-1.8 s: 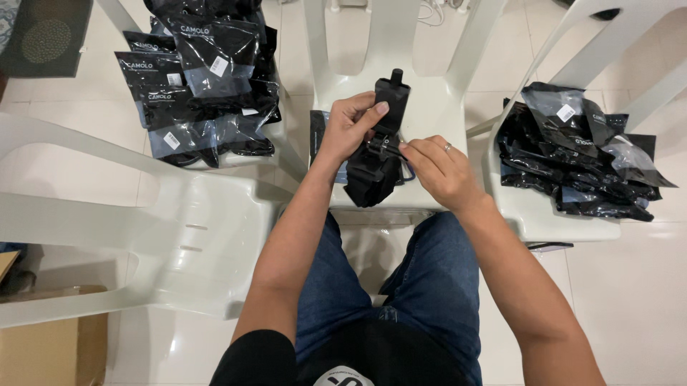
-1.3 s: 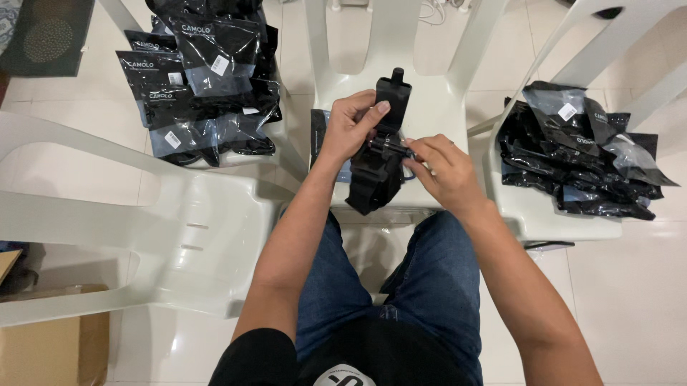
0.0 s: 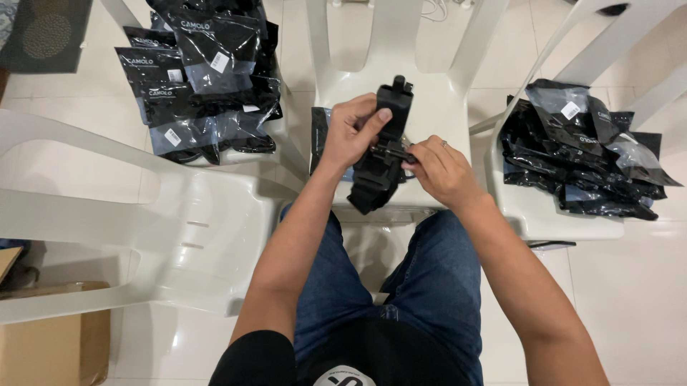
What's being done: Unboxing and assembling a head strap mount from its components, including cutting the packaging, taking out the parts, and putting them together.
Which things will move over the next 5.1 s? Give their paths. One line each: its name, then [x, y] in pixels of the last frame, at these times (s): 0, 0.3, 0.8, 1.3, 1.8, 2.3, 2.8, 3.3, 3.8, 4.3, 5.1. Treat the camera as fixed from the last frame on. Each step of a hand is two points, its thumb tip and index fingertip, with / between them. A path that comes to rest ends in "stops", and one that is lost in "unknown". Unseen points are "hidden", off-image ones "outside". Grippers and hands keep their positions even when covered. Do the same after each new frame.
left hand: [385, 115]/[392, 121] [386, 109]/[391, 115] [383, 109]/[392, 117] [388, 109]/[394, 116] [399, 124]/[408, 120] [403, 124]/[406, 123] [397, 115]/[403, 123] [391, 118]/[395, 128] [388, 114]/[395, 123] [391, 115]/[399, 124] [394, 112]/[399, 112]
right hand: [406, 166]/[409, 154] [409, 160]/[420, 140] [411, 156]/[416, 146] [414, 153]/[408, 179] [414, 147]/[407, 175] [421, 146]/[410, 159] [424, 153]/[417, 166] [417, 162]/[412, 162] [412, 162]/[411, 152] [411, 166]/[411, 159] [408, 156]/[412, 137]

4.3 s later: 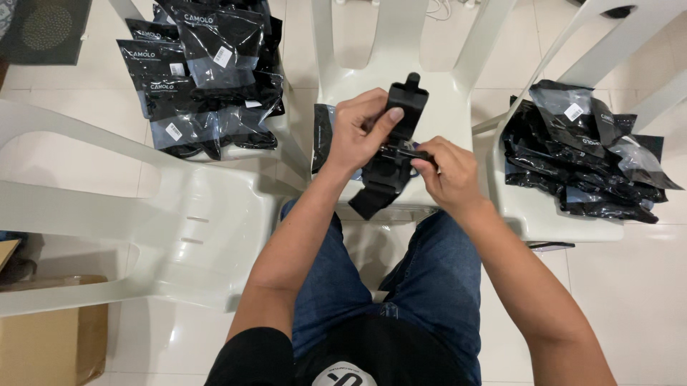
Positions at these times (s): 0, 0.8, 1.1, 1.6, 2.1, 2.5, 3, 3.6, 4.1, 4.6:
black head strap mount with phone clamp: [393, 147] [393, 141] [409, 129] [417, 136] [408, 131] [405, 127] [398, 123] [397, 122] stops
left hand: [396, 113]/[403, 122] [398, 109]/[403, 110] [415, 169]/[404, 84] [428, 193]/[425, 111] [406, 182]/[409, 101] [402, 172]/[407, 99] [400, 182]/[382, 124] [392, 167]/[379, 125] [389, 167]/[379, 128] [386, 165]/[373, 125]
right hand: [414, 164]/[414, 157] [411, 154]/[415, 136] [435, 140]/[436, 131] [446, 141]/[425, 170] [440, 149]/[418, 172] [424, 149]/[423, 141] [406, 148]/[413, 140] [425, 135]/[406, 145] [417, 149]/[413, 148] [406, 144]/[410, 136]

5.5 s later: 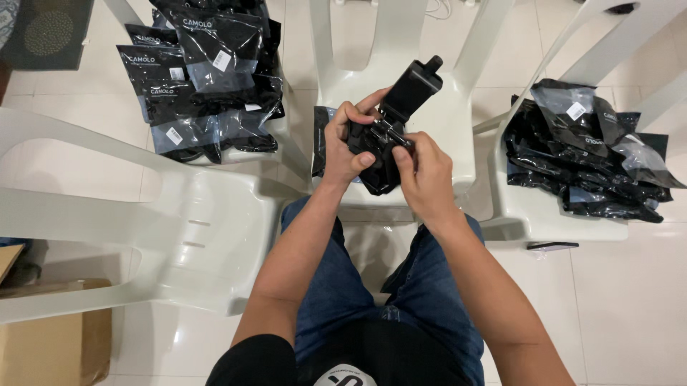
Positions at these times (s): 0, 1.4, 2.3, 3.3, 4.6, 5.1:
black head strap mount with phone clamp: [389, 128] [400, 131] [394, 129] [397, 133] [372, 140] [381, 114]
left hand: [383, 165]/[371, 130] [395, 177]/[387, 135] [397, 173]/[387, 131] [385, 170]/[384, 131] [357, 90]/[392, 113] [400, 79]/[362, 100]
right hand: [399, 152]/[401, 150] [413, 155]/[413, 155] [416, 141]/[402, 170] [405, 155]/[412, 157] [421, 150]/[412, 136] [429, 158]/[397, 153]

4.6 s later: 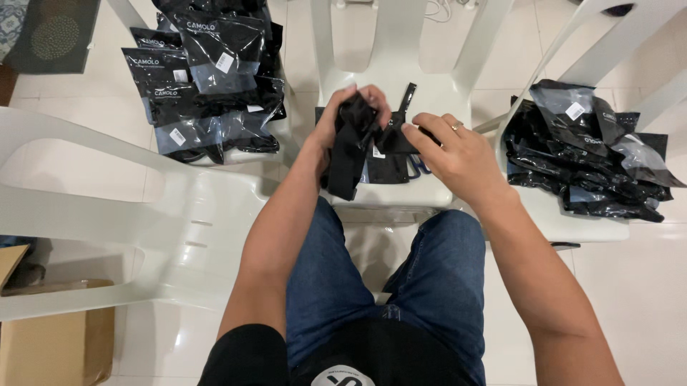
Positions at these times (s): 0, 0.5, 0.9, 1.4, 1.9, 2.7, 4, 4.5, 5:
black head strap mount with phone clamp: [370, 137] [379, 111] [389, 102] [383, 92] [389, 84] [391, 103] [376, 116] [377, 116] [392, 108]
left hand: [356, 89]/[390, 111] [397, 78]/[361, 98] [393, 61]/[387, 82] [408, 70]/[394, 69] [414, 72]/[416, 53] [380, 97]/[396, 83] [365, 98]/[362, 81] [365, 100]/[361, 87] [392, 110]/[372, 98]
right hand: [419, 147]/[410, 133] [427, 154]/[396, 150] [393, 156]/[417, 133] [379, 140]/[387, 125] [396, 123]/[397, 131] [401, 110]/[409, 103] [387, 131]/[396, 129] [391, 129]/[396, 123] [411, 128]/[418, 118]

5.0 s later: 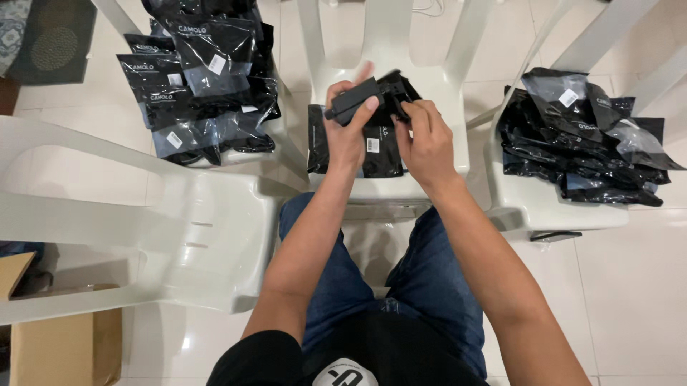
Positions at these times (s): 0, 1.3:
left hand: [378, 102]/[359, 91] [374, 120]/[348, 107]
right hand: [399, 119]/[405, 109] [413, 111]/[394, 131]

